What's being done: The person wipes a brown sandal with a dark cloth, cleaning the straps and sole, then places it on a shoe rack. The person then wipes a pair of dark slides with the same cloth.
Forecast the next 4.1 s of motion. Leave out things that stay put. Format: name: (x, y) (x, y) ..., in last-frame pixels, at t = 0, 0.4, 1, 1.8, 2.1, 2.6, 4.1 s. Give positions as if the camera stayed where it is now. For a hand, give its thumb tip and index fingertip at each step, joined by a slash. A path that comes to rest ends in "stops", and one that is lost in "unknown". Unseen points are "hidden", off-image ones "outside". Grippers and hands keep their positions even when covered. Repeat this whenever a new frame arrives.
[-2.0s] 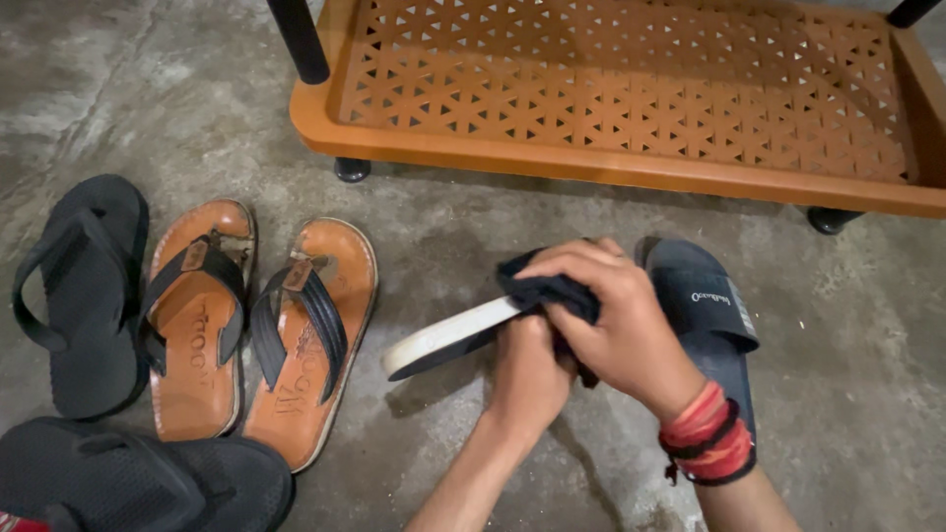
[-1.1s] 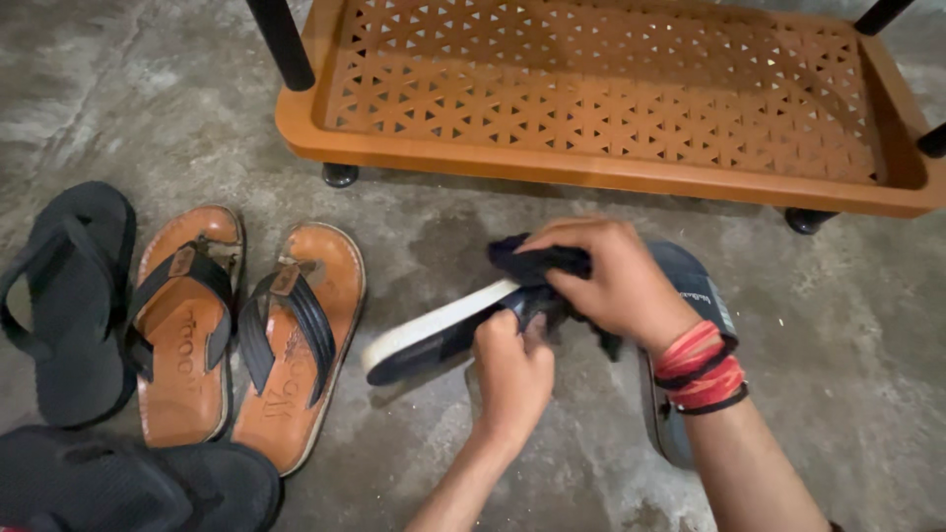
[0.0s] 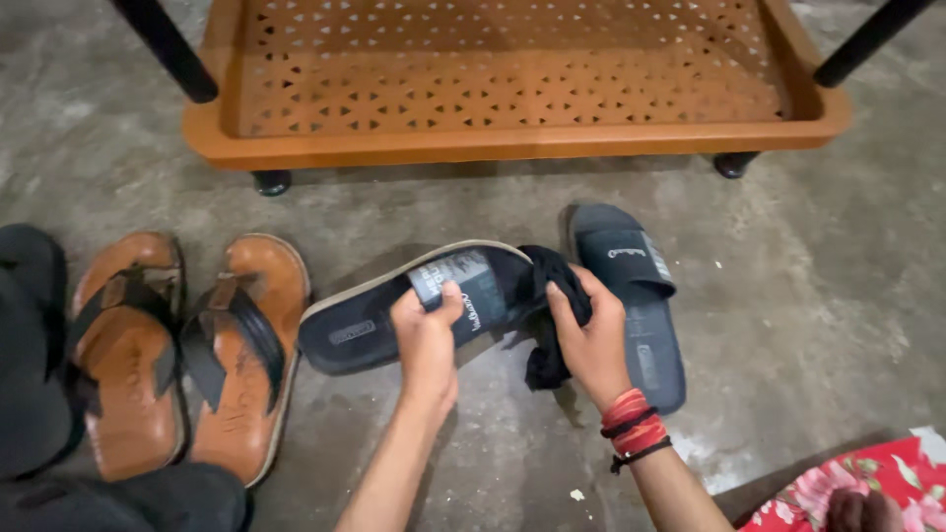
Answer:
dark slide with white sole: (423, 307) (451, 299) (489, 296) (480, 291) (487, 294) (479, 296) (467, 281)
dark cloth: (551, 310) (589, 304) (578, 261) (519, 288) (508, 277) (501, 310) (467, 221)
left hand: (457, 284)/(464, 279) (508, 305)/(504, 276) (473, 261)/(485, 260) (449, 258)/(460, 254) (445, 263)/(464, 257) (453, 262)/(461, 275) (437, 257)/(431, 249)
right hand: (551, 287)/(555, 269) (579, 270)/(592, 259) (568, 259)/(590, 244) (513, 294)/(522, 268) (502, 286)/(504, 255) (498, 327)/(499, 292) (468, 235)/(463, 204)

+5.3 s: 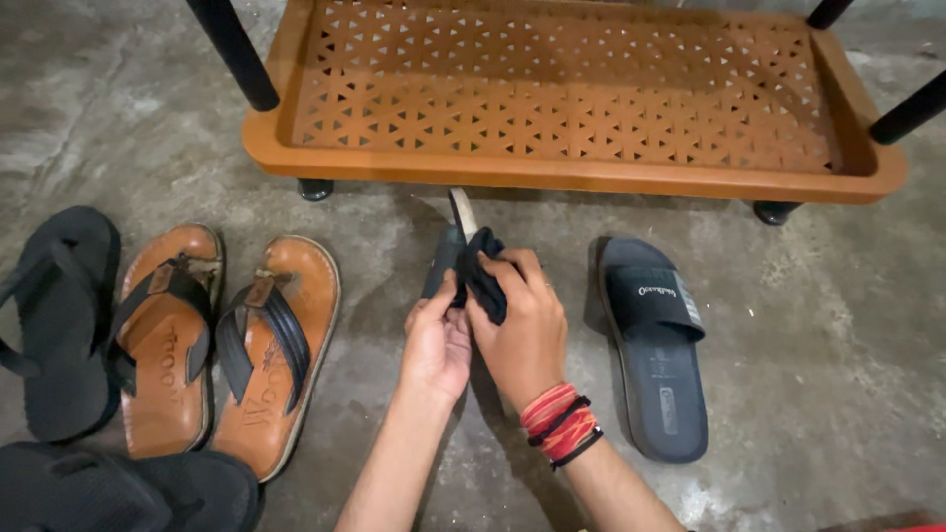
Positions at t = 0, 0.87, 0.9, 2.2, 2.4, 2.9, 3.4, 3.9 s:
dark slide with white sole: (473, 303) (495, 324) (496, 323) (502, 323) (501, 323) (493, 336) (489, 341) (516, 342)
dark cloth: (482, 273) (514, 318) (517, 309) (517, 360) (524, 374) (572, 276) (562, 270) (553, 303)
left hand: (447, 279)/(449, 281) (479, 281)/(462, 290) (481, 281)/(463, 289) (493, 284)/(471, 295) (491, 283)/(479, 289) (463, 265)/(484, 273) (496, 294)/(499, 247) (503, 304)/(500, 251)
right hand: (473, 294)/(482, 256) (505, 327)/(514, 302) (507, 316)/(516, 294) (520, 378)/(512, 348) (524, 392)/(518, 358) (553, 247)/(566, 224) (543, 248)/(564, 226) (554, 318)/(554, 283)

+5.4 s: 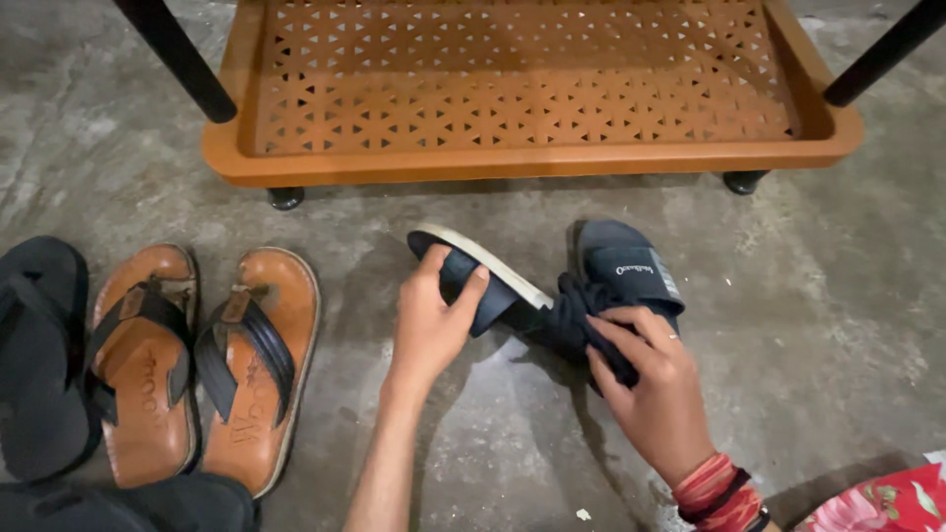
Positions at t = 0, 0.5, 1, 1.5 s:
dark cloth: (588, 325) (585, 318) (570, 302) (544, 286)
right hand: (593, 352)/(594, 319) (588, 345)/(591, 315) (573, 327)/(576, 297) (546, 303)/(547, 280)

